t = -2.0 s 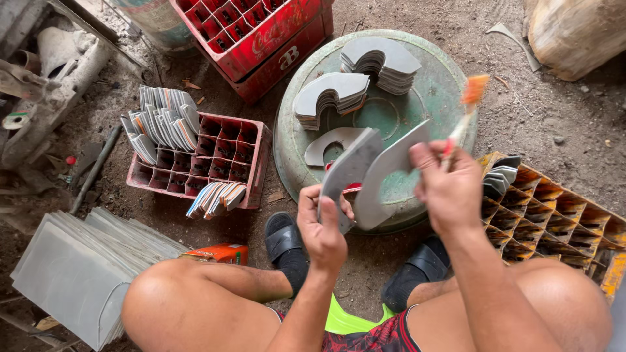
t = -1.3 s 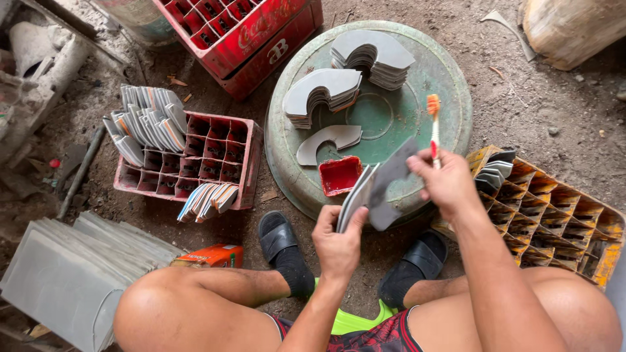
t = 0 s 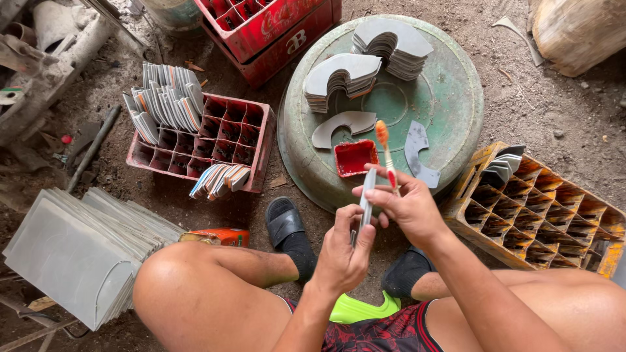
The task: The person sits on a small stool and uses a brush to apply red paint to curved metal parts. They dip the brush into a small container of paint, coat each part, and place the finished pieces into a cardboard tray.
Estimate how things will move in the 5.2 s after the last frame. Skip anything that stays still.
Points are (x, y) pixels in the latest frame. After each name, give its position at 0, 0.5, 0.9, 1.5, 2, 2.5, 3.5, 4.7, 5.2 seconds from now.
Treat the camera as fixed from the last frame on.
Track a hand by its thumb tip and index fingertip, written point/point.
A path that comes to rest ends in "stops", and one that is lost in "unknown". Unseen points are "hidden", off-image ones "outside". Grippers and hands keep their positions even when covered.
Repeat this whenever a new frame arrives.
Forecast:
red and white toothbrush with orange-stained head: (388, 159) (388, 143) (378, 162) (379, 157) (374, 171) (384, 167) (376, 152) (419, 135) (394, 162)
small bunch of curved gray plates: (366, 200) (339, 200) (312, 194) (312, 190) (310, 187) (305, 179) (344, 146) (327, 155) (325, 155)
left hand: (370, 227)/(364, 211) (345, 245)/(337, 232) (325, 233)/(313, 223) (326, 229)/(315, 216) (324, 229)/(313, 214) (307, 210)/(299, 181) (331, 192)/(336, 154) (308, 215)/(315, 174) (309, 215)/(312, 175)
right hand: (372, 191)/(368, 167) (397, 161)/(393, 142) (393, 165)/(383, 163) (394, 160)/(384, 156) (387, 174)/(379, 169) (411, 167)/(398, 171) (400, 173)/(387, 148) (440, 153)/(433, 133) (424, 181)/(409, 162)

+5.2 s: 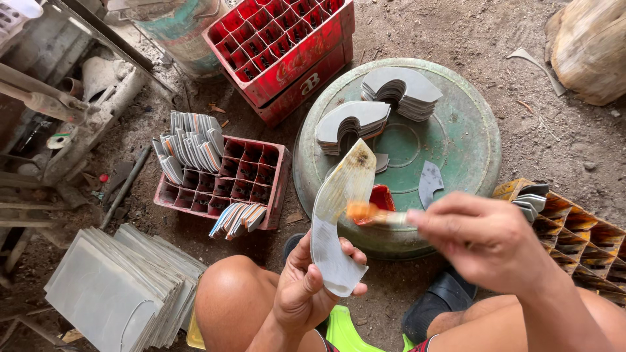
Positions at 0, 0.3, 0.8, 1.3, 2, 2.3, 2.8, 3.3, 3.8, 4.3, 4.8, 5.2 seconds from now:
red and white toothbrush with orange-stained head: (396, 218) (412, 177) (378, 244) (401, 203) (400, 187) (394, 195) (423, 156) (408, 187) (410, 220) (423, 171) (398, 186) (409, 176)
small bunch of curved gray plates: (330, 210) (341, 214) (345, 217) (351, 220) (331, 209) (331, 207) (334, 216) (367, 197) (372, 194) (377, 194) (368, 195) (368, 197)
left hand: (314, 270)/(317, 230) (325, 276)/(341, 231) (325, 269)/(342, 227) (325, 267)/(342, 225) (316, 265)/(324, 222) (316, 266)/(321, 224) (321, 279)/(325, 229) (323, 240)/(329, 233) (336, 238)/(338, 214) (335, 242)/(338, 221) (334, 240)/(334, 209) (333, 241)/(333, 210)
right hand: (428, 237)/(411, 220) (432, 198)/(422, 178) (414, 260)/(392, 244) (430, 222)/(417, 203) (420, 209)/(413, 187) (418, 216)/(412, 194) (435, 184)/(436, 161) (441, 213)/(422, 195) (443, 243)/(423, 221) (452, 198)/(441, 176) (421, 205)/(412, 187) (426, 200)/(418, 179)

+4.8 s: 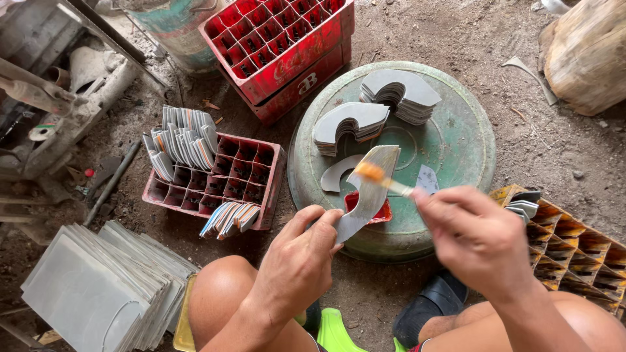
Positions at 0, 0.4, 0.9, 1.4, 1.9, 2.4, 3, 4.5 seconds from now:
red and white toothbrush with orange-stained head: (402, 190) (412, 180) (380, 211) (428, 168) (440, 171) (437, 173) (387, 212) (417, 219)
small bunch of curved gray plates: (371, 198) (371, 200) (371, 194) (369, 198) (363, 194) (364, 196) (355, 183) (374, 224)
left hand: (335, 242)/(337, 211) (335, 243)/(336, 211) (334, 242)/(336, 212) (330, 243)/(332, 215) (328, 242)/(328, 205) (330, 246)/(331, 210) (329, 242)/(320, 214) (356, 267)/(320, 190)
right hand: (424, 209)/(417, 191) (429, 204)/(422, 183) (407, 235)/(390, 214) (447, 193)/(442, 170) (460, 192)/(456, 172) (453, 193)/(451, 171) (415, 232)/(398, 213) (393, 249)/(413, 241)

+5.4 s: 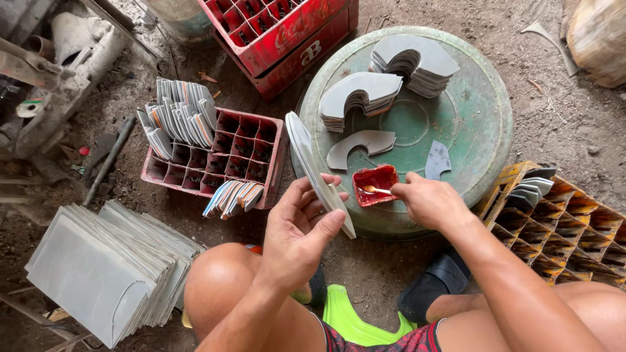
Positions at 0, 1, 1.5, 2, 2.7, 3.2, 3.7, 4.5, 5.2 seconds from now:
red and white toothbrush with orange-stained head: (388, 192) (390, 218) (419, 198) (395, 211) (404, 199) (411, 166) (414, 176) (403, 219) (423, 186)
small bunch of curved gray plates: (313, 171) (315, 177) (367, 227) (363, 225) (355, 227) (346, 220) (346, 225) (371, 198) (380, 208)
left hand: (340, 216)/(331, 180) (338, 214)/(331, 182) (368, 260)/(387, 222) (364, 264)/(382, 221) (363, 274)/(376, 228) (360, 274)/(369, 228) (360, 276)/(367, 231) (321, 231)/(340, 199) (323, 233)/(343, 205)
right hand: (406, 198)/(394, 192) (401, 215)/(392, 212) (442, 218)/(432, 204) (420, 229)/(413, 205) (425, 213)/(421, 195) (424, 199)/(421, 183) (428, 204)/(422, 185) (428, 229)/(418, 210) (448, 202)/(444, 182)

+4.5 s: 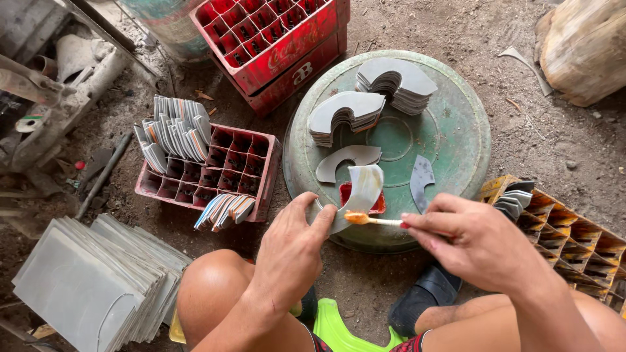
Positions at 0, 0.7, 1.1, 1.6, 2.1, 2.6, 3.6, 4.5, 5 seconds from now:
red and white toothbrush with orange-stained head: (389, 222) (407, 190) (411, 181) (400, 209) (406, 198) (430, 165) (426, 179) outside outside
small bunch of curved gray plates: (358, 202) (367, 212) (366, 218) (358, 214) (352, 203) (355, 203) (376, 202) (482, 236) hidden
left hand: (310, 236)/(328, 204) (312, 239)/(331, 210) (314, 240)/(333, 215) (310, 239)/(330, 208) (304, 236)/(323, 204) (301, 239)/(322, 206) (318, 231)/(345, 201) (477, 242)/(468, 198) (469, 229)/(444, 195)
right hand: (413, 231)/(403, 213) (431, 204)/(426, 185) (433, 202)/(424, 186) (423, 219)/(413, 201) (432, 213)/(423, 194) (439, 189)/(435, 170) (444, 197)/(441, 180) outside outside

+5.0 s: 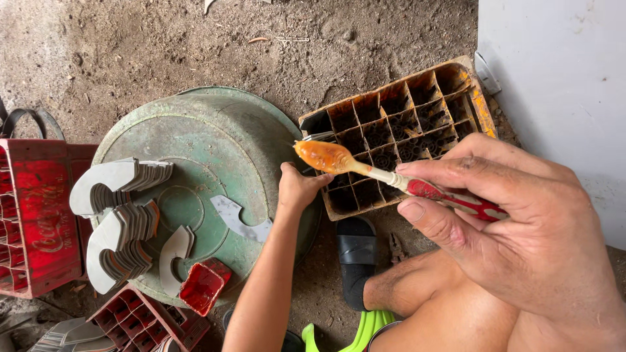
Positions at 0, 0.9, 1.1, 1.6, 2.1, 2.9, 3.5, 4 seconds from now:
red and white toothbrush with orange-stained head: (389, 178) (370, 193) (367, 193) (358, 201) (355, 204) (345, 211) (260, 229) (174, 292)
single spotted blue-gray curved plate: (236, 223) (236, 223) (236, 223) (236, 223) (236, 223) (236, 223) (236, 223) (230, 247)
left hand: (330, 176)/(292, 170) (330, 181)/(302, 178) (331, 179)/(310, 187) (329, 183)/(318, 186) (331, 183)/(321, 182) (334, 173)/(311, 181) (261, 226)/(253, 247) (259, 231)/(251, 246)
right hand: (407, 211)/(411, 167) (392, 226)/(388, 181) (388, 227)/(387, 185) (382, 233)/(377, 190) (377, 235)/(371, 193) (366, 240)/(362, 201) (281, 253)/(280, 225) (188, 293)/(184, 284)

